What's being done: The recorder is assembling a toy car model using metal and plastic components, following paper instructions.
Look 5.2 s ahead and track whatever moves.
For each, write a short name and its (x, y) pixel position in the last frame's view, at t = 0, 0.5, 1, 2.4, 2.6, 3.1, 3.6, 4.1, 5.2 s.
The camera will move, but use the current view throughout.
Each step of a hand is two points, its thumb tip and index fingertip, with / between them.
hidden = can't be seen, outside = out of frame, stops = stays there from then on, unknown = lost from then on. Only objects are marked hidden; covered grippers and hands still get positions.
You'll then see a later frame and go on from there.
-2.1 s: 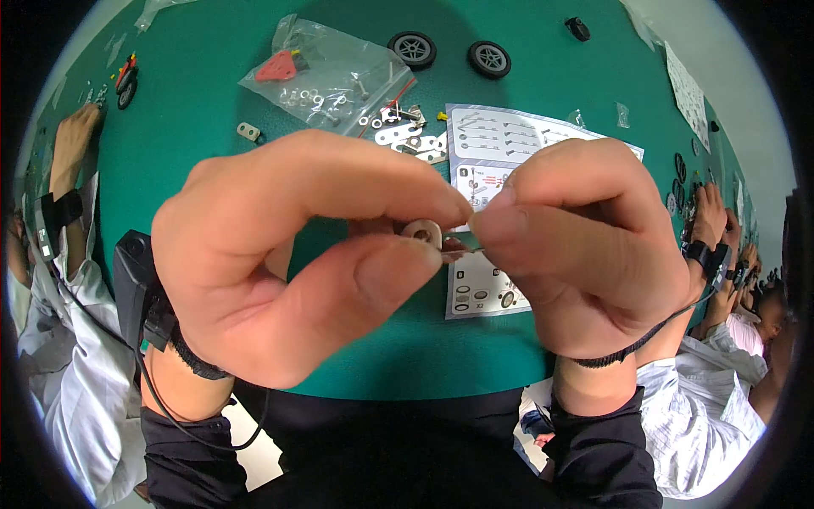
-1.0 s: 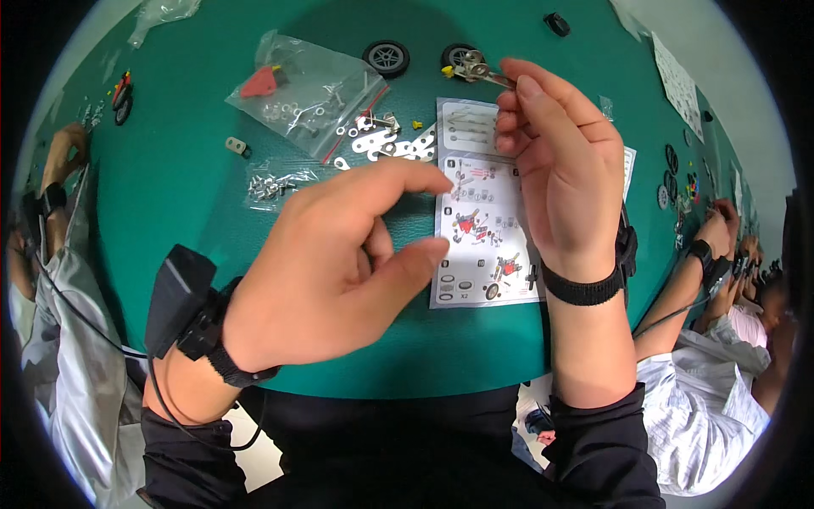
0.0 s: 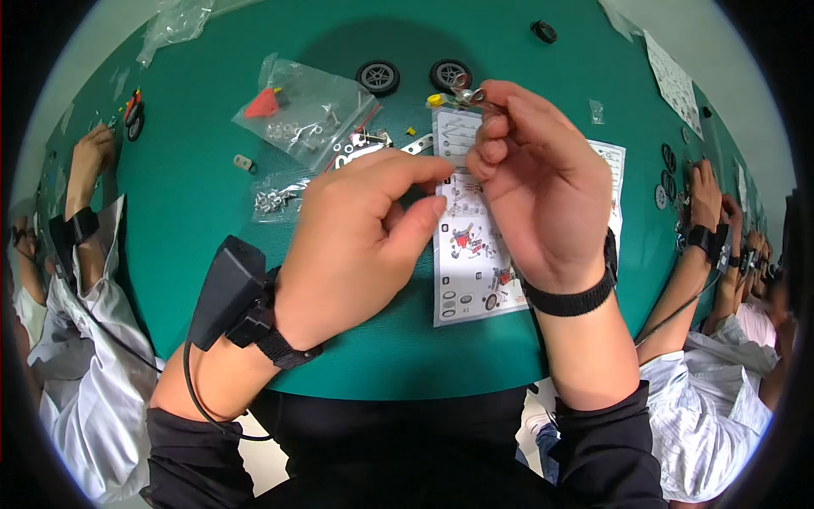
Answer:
metal bracket assembly with yellow cap: (459, 95) (516, 101) (571, 149) (591, 126) (590, 124) (595, 135) (591, 130) (577, 131) (585, 146)
paper instruction sheet: (509, 216) (470, 168) (460, 179) (458, 152) (444, 149) (438, 154) (450, 146) (443, 153) (449, 155)
left hand: (429, 207)/(437, 176) (353, 183)/(359, 141) (312, 194)/(335, 131) (283, 172)/(301, 83) (284, 170)/(300, 79) (286, 176)/(299, 78) (287, 169)/(306, 72) (275, 179)/(291, 84) (276, 178)/(297, 84)
right hand: (528, 108)/(488, 90) (602, 136)/(541, 74) (645, 189)/(589, 92) (631, 162)/(582, 66) (636, 159)/(582, 62) (638, 169)/(589, 74) (645, 160)/(591, 69) (629, 156)/(578, 68) (637, 161)/(586, 90)

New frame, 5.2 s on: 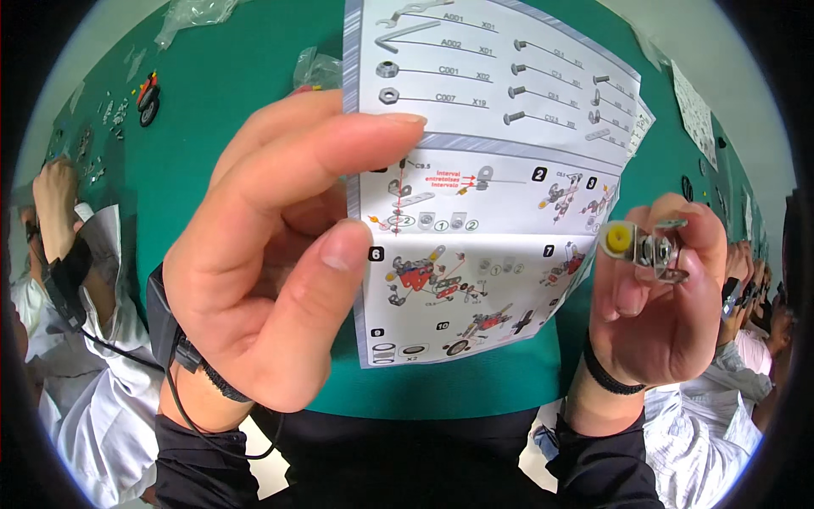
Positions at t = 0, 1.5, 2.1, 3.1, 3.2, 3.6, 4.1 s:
metal bracket assembly with yellow cap: (651, 249) (621, 301) (614, 308) (607, 306) (610, 305) (618, 301) (611, 297)
paper instruction sheet: (506, 216) (473, 224) (474, 227) (484, 227) (484, 227) (487, 221) (489, 219)
left hand: (337, 256)/(364, 138) (306, 274)/(335, 151) (311, 279)/(331, 150) (317, 281)/(334, 144) (318, 282)/(332, 142) (317, 279)/(331, 132) (319, 275)/(334, 131)
right hand: (689, 269)/(667, 199) (671, 300)/(657, 263) (670, 302)/(645, 261) (669, 303)/(647, 257) (670, 305)/(648, 256) (674, 310)/(654, 259) (669, 303)/(643, 242)

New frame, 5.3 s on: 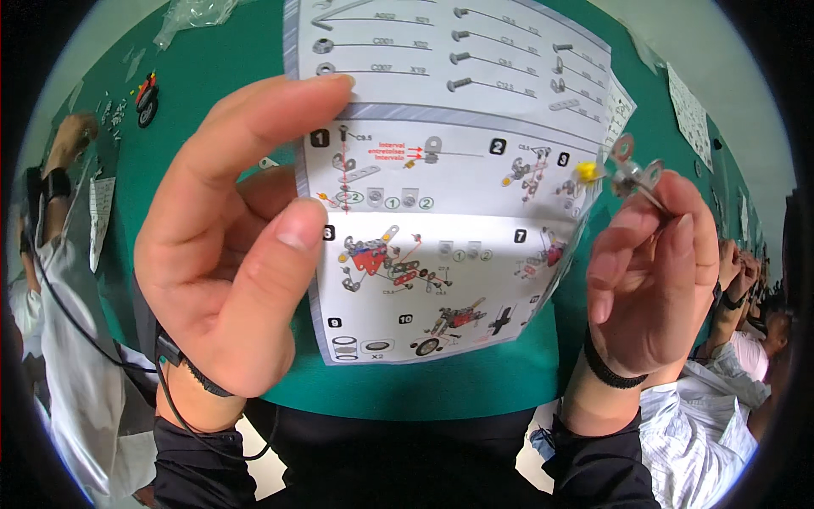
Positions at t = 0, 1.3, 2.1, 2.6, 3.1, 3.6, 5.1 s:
metal bracket assembly with yellow cap: (626, 176) (643, 201) (662, 199) (678, 202) (500, 181) (467, 188) (473, 200)
paper instruction sheet: (473, 197) (506, 196) (505, 194) (515, 207) (515, 280) stops
small clear bag of screws: hidden hidden hidden (331, 173) (331, 173) (318, 225) (439, 275)
left hand: (295, 227)/(287, 88) (278, 226)/(268, 84) (292, 218)/(273, 95) (378, 227)/(368, 127) (304, 161)/(309, 124) (300, 234)/(279, 198) (411, 258)/(407, 218)
right hand: (681, 234)/(639, 151) (707, 285)/(685, 191) (711, 305)/(690, 192) (717, 323)/(701, 194) (576, 218)/(543, 177) (524, 214)/(503, 187) (468, 250)/(459, 240)

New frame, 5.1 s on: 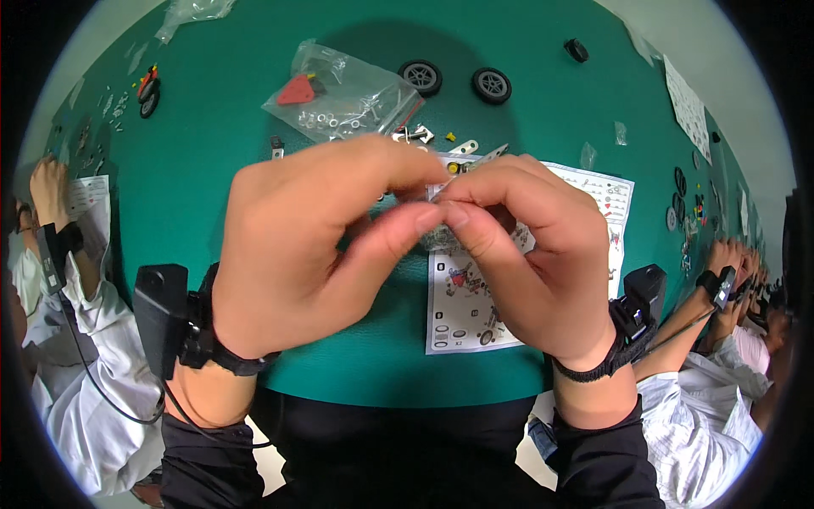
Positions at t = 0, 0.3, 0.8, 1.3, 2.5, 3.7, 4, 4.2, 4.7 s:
small clear bag of screws: (440, 232) (440, 239) (492, 210) (534, 185) (465, 203) (445, 208) (445, 217) (440, 222) (454, 205)
left hand: (413, 215)/(409, 176) (408, 207)/(407, 189) (400, 256)/(418, 246) (336, 155)/(337, 140) (422, 179)/(405, 200) (406, 179)/(409, 165) (409, 180)/(414, 183) (408, 181)/(412, 188) (411, 180)/(421, 188)
right hand: (469, 212)/(460, 202) (459, 220)/(443, 209) (461, 232)/(451, 234) (563, 131)/(525, 135) (484, 207)/(462, 161) (456, 233)/(437, 218) (456, 233)/(437, 230) (454, 239)/(438, 240) (456, 214)/(440, 221)

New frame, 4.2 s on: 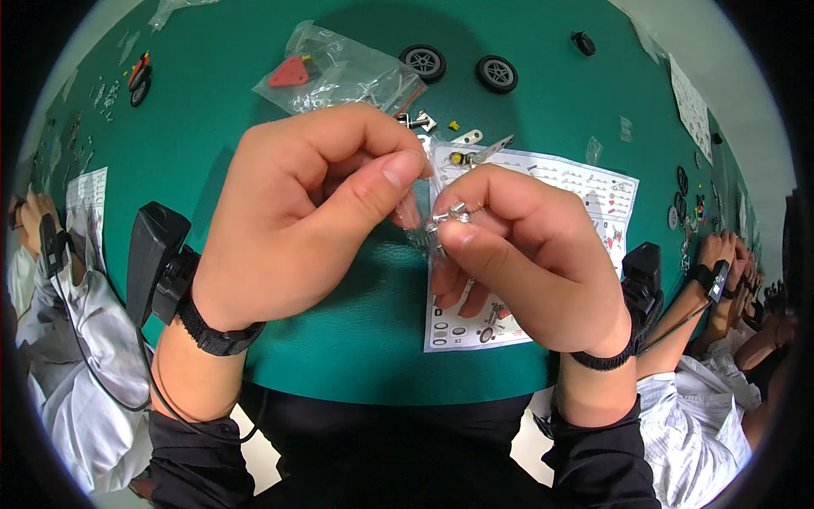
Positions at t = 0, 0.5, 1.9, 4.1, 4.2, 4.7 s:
metal bracket assembly with yellow cap: (476, 157) (476, 157) (476, 157) (476, 157) (476, 157) (504, 162)
small clear bag of screws: (441, 214) (455, 196) (494, 168) hidden (359, 157) (356, 154)
left hand: (407, 169)/(412, 177) (411, 168)/(422, 177) (426, 199)/(442, 169) (354, 149)/(332, 148) (332, 137)/(311, 138) (312, 117)/(296, 109)
right hand: (456, 233)/(439, 233) (459, 206)/(441, 213) (490, 213)/(468, 218) (544, 152)/(542, 112) (536, 163)/(533, 128) (530, 166)/(527, 156)

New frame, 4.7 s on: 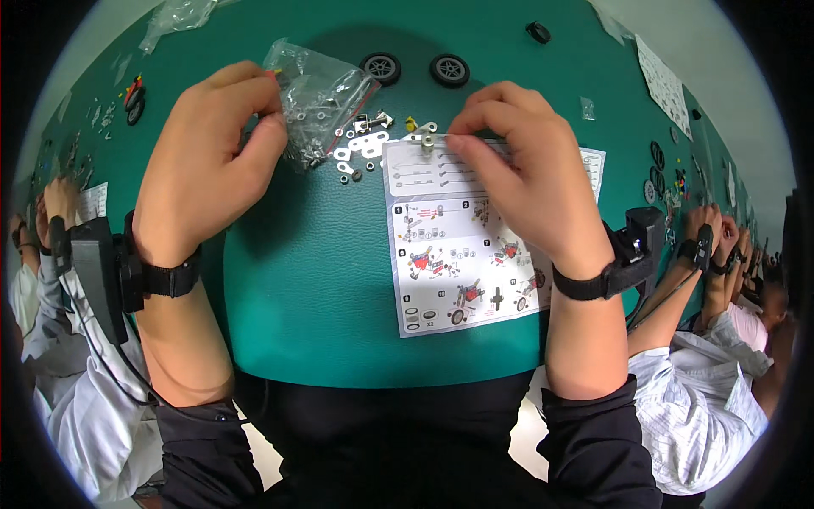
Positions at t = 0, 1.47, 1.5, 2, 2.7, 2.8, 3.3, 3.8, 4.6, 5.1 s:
metal bracket assembly with yellow cap: (427, 137) (424, 182) (423, 181) (433, 188) (537, 91) (515, 92) (499, 92) (557, 76) (604, 78) (609, 101)
paper instruction sheet: (491, 234) (491, 234) (491, 234) (491, 234) (486, 235) (488, 235) (519, 223) (472, 199) (471, 140) (473, 143)
small silver screw: hidden hidden hidden (433, 264) hidden hidden hidden hidden (233, 133) (250, 140)
left hand: (272, 122)/(261, 117) (399, 259)/(414, 233) (400, 264)/(415, 237) (395, 279)/(401, 248) (377, 226)/(361, 224) (387, 219)/(372, 226) (438, 225)/(437, 241) (385, 197)/(383, 189) (221, 153)/(254, 123) (236, 161)/(264, 129)
right hand: (467, 143)/(464, 135) (469, 198)/(477, 156) (467, 199)/(476, 157) (480, 196)/(480, 158) (577, 116)/(543, 74) (564, 111)/(527, 74) (542, 110)/(517, 95) (595, 104)/(569, 69) (636, 123)/(622, 76) (638, 127)/(616, 78)

